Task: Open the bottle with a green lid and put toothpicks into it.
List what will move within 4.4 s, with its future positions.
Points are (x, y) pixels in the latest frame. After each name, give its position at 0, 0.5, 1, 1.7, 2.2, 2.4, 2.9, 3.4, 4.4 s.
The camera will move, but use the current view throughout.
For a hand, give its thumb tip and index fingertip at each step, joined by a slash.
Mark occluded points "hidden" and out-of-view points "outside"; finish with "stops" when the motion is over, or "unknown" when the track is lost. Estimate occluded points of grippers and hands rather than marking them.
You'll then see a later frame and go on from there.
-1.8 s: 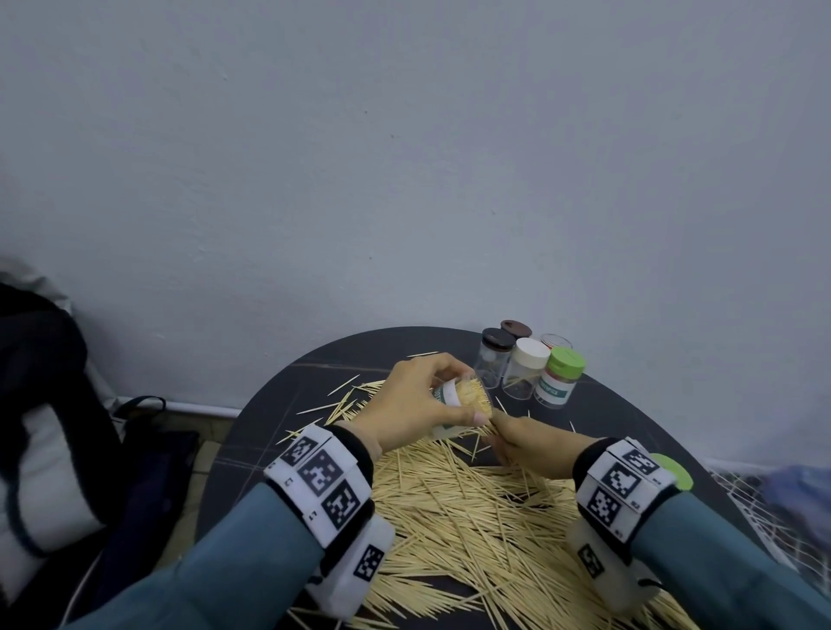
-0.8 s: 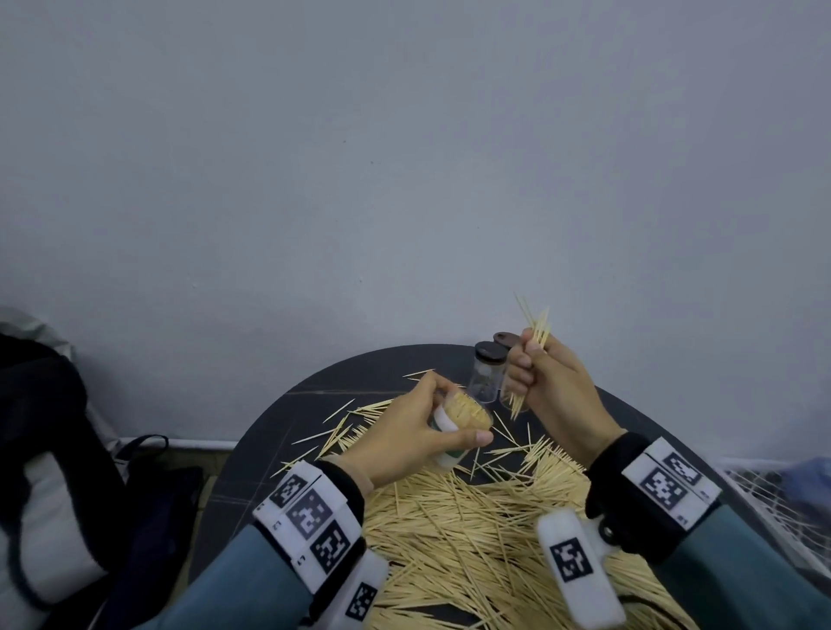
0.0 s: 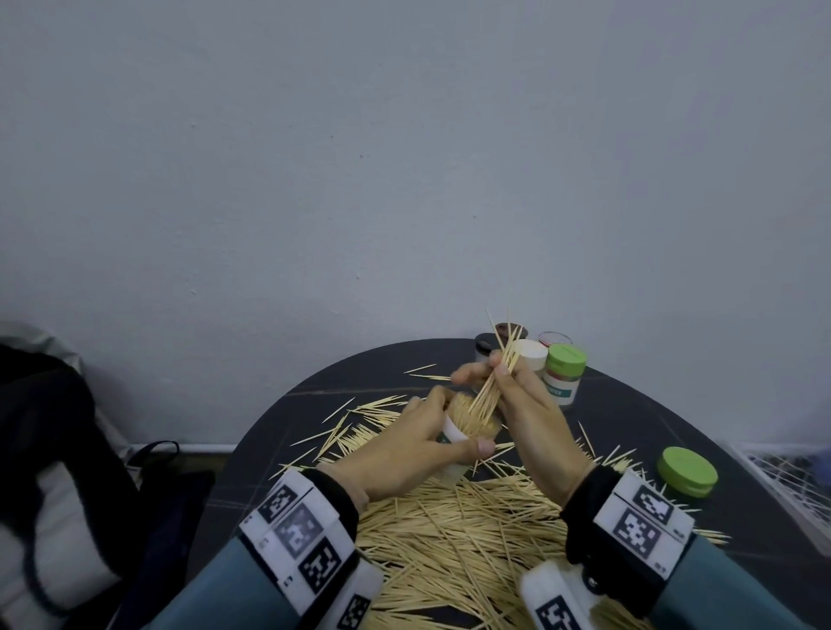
clear toothpick bottle: (465, 430) (461, 427) (455, 424) (453, 421) (451, 417) (453, 417) (451, 413) (456, 418) (456, 421)
bunch of toothpicks: (493, 382) (480, 396) (463, 403) hidden hidden hidden hidden hidden hidden
bunch of toothpicks: hidden hidden hidden hidden hidden hidden hidden (560, 465) (525, 453)
left hand: (501, 443)/(476, 404) (501, 440)/(475, 397) (486, 425)/(469, 391) (487, 428)/(463, 404) (486, 430)/(464, 392) (486, 437)/(465, 394) (483, 432)/(461, 387) (487, 440)/(462, 393) (488, 442)/(464, 398)
right hand: (496, 361)/(474, 363) (485, 364)/(452, 379) (479, 372)/(464, 391) (476, 370)/(458, 346) (468, 386)/(448, 379) (469, 383)/(448, 382) (497, 428)/(491, 410) (567, 494)/(531, 441) (527, 460)/(538, 468)

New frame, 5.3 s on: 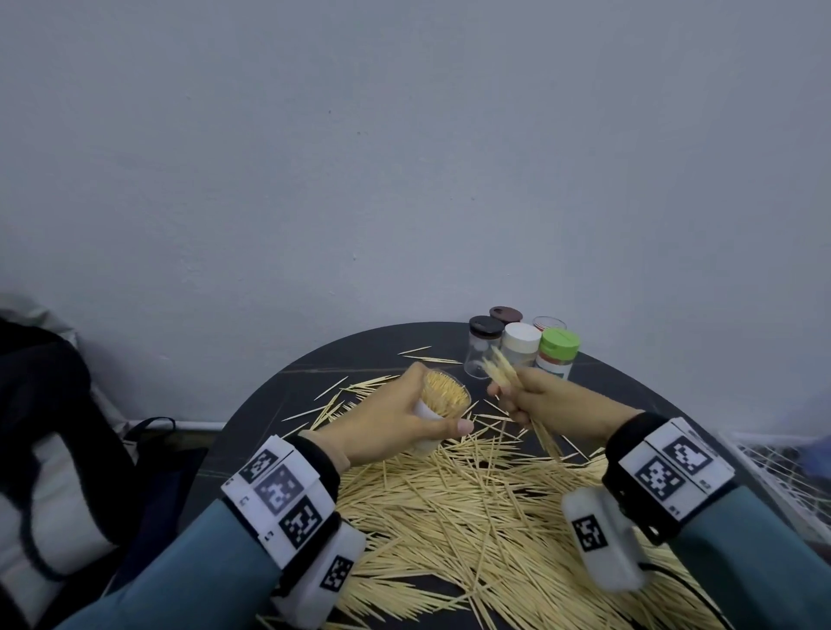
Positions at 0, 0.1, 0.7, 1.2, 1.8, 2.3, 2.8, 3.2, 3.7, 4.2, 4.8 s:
clear toothpick bottle: (439, 407) (441, 407) (456, 418) (451, 413) (451, 418) (454, 420) (442, 403) (442, 409) (441, 405) (439, 405) (428, 394)
bunch of toothpicks: (519, 397) (521, 380) (495, 353) (475, 370) (477, 379) (479, 381) (460, 363) (463, 371) (456, 367) (451, 369) (434, 358)
left hand: (480, 421)/(444, 396) (476, 419)/(443, 397) (486, 432)/(472, 392) (480, 416)/(474, 369) (479, 422)/(470, 389) (481, 423)/(473, 392) (469, 401)/(457, 372) (472, 409)/(462, 376) (467, 400)/(456, 376) (464, 404)/(457, 381) (456, 385)/(441, 368)
right hand: (496, 382)/(484, 395) (500, 353)/(490, 363) (491, 320)/(477, 327) (478, 333)/(458, 342) (484, 333)/(444, 341) (494, 320)/(449, 330) (455, 364)/(450, 338) (462, 363)/(452, 344) (477, 339)/(455, 335) (455, 355)/(427, 349) (443, 371)/(422, 345)

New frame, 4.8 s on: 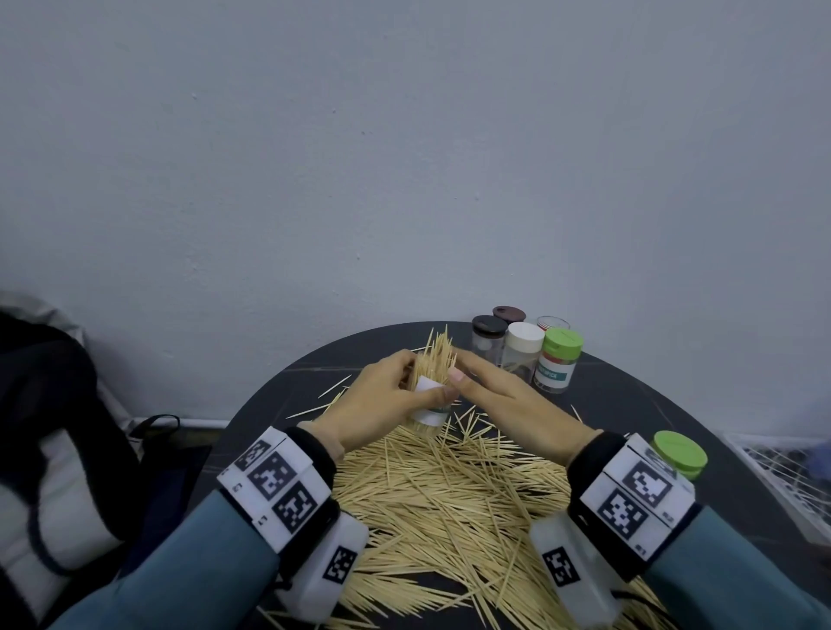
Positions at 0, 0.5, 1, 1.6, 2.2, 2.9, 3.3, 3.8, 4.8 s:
left hand: (459, 383)/(443, 367) (455, 388)/(439, 369) (458, 396)/(443, 371) (459, 395)/(441, 370) (453, 380)/(437, 364) (452, 382)/(434, 366) (461, 413)/(451, 364) stops
right hand: (446, 369)/(425, 344) (439, 380)/(432, 336) (424, 400)/(419, 355) (453, 365)/(435, 324) (445, 378)/(423, 343) (442, 381)/(419, 346) (453, 363)/(430, 334) (443, 378)/(447, 380) (473, 381)/(466, 372)

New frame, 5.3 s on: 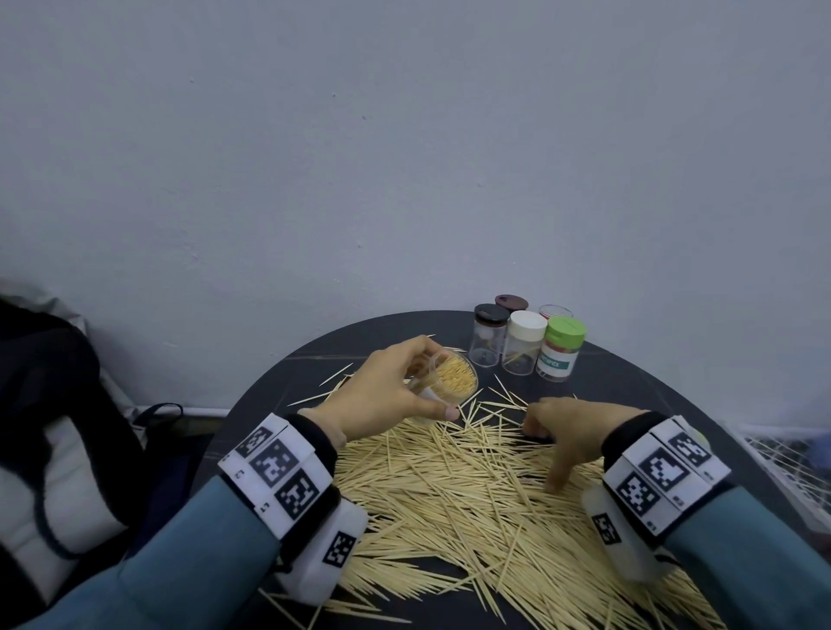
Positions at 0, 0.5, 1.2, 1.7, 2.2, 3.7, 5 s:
clear toothpick bottle: (445, 382) (447, 383) (446, 382) (438, 381) (434, 383) (445, 400) (443, 394)
bunch of toothpicks: hidden (520, 457) (517, 428) (513, 386) (497, 390) (478, 340) (459, 361)
left hand: (462, 411)/(454, 362) (462, 412)/(455, 363) (463, 411)/(454, 361) (456, 407)/(444, 358) (455, 406)/(441, 363) (484, 405)/(463, 367) (480, 393)/(461, 369)
right hand: (540, 487)/(522, 430) (519, 471)/(512, 449) (509, 434)/(523, 439) (509, 383)/(504, 406) (493, 397)/(498, 418) (469, 342)/(432, 332) (473, 335)/(444, 337)

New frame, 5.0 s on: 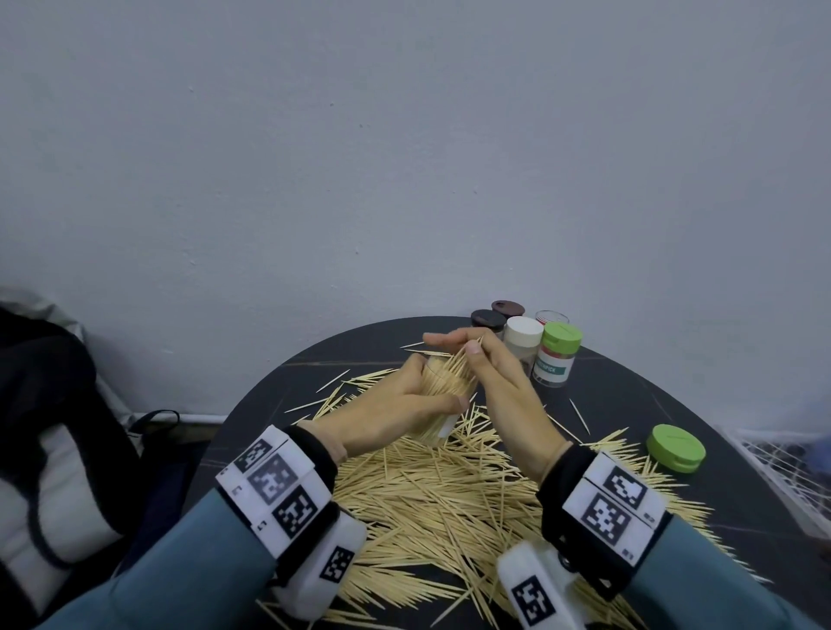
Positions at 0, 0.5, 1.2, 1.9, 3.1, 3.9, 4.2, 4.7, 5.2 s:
clear toothpick bottle: (439, 400) (435, 389) (428, 377) (430, 377) (417, 366) (436, 400) (431, 392) (436, 397) (437, 400)
bunch of toothpicks: hidden hidden hidden hidden (478, 383) (479, 320) (455, 341) (455, 353) (451, 371)
left hand: (475, 399)/(457, 375) (465, 380)/(444, 374) (453, 401)/(432, 358) (451, 402)/(430, 359) (444, 385)/(419, 348) (466, 408)/(440, 383) (461, 391)/(439, 368) (466, 399)/(449, 365) (468, 401)/(445, 377)
right hand: (468, 342)/(440, 343) (454, 343)/(432, 317) (470, 435)/(459, 385) (471, 463)/(459, 436) (476, 395)/(480, 414) (475, 303)/(445, 312) (442, 342)/(416, 345) (445, 338)/(422, 345) (456, 327)/(435, 347)

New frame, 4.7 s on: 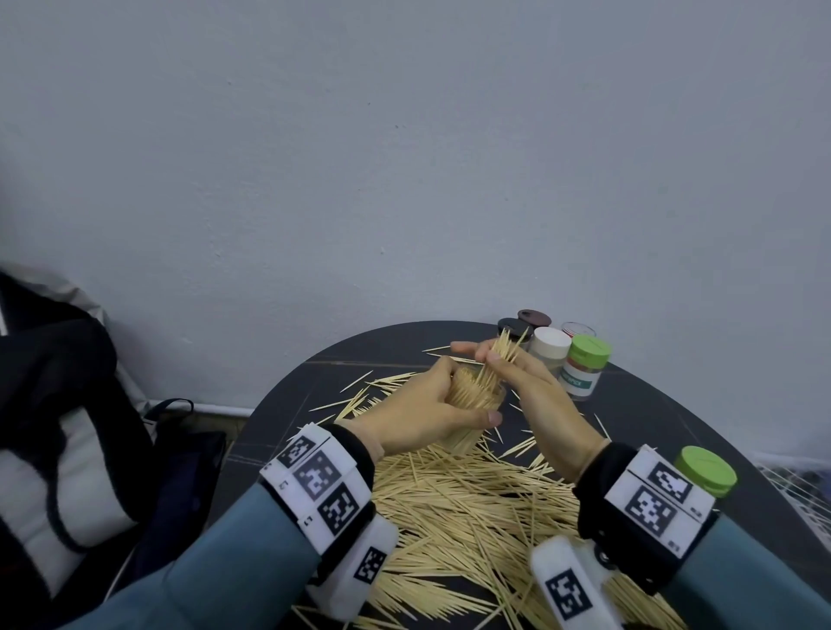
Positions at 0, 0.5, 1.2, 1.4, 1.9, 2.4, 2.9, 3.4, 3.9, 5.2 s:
clear toothpick bottle: (470, 407) (471, 410) (459, 401) (465, 398) (513, 410) (541, 411) (537, 409) (513, 391) (511, 398) (443, 365)
green lid: (705, 472) (705, 472) (705, 472) (705, 472) (694, 467) (687, 465) (694, 464) (595, 393) (570, 398) (480, 350)
bunch of toothpicks: (492, 364) (487, 381) hidden hidden hidden hidden hidden hidden hidden hidden
left hand: (503, 411)/(483, 375) (505, 413)/(479, 386) (495, 395)/(466, 381) (501, 397)/(470, 382) (551, 419)/(514, 394) (580, 444)/(555, 389) (573, 441)/(552, 385) (542, 411)/(524, 366) (545, 425)/(531, 375) (465, 380)/(442, 330)
right hand: (483, 348)/(458, 353) (495, 337)/(472, 356) (476, 364)/(451, 342) (487, 373)/(466, 331) (563, 384)/(546, 355) (670, 467)/(656, 427) (680, 452)/(664, 436) (571, 385)/(560, 355) (542, 386)/(528, 348) (513, 460)/(500, 419)

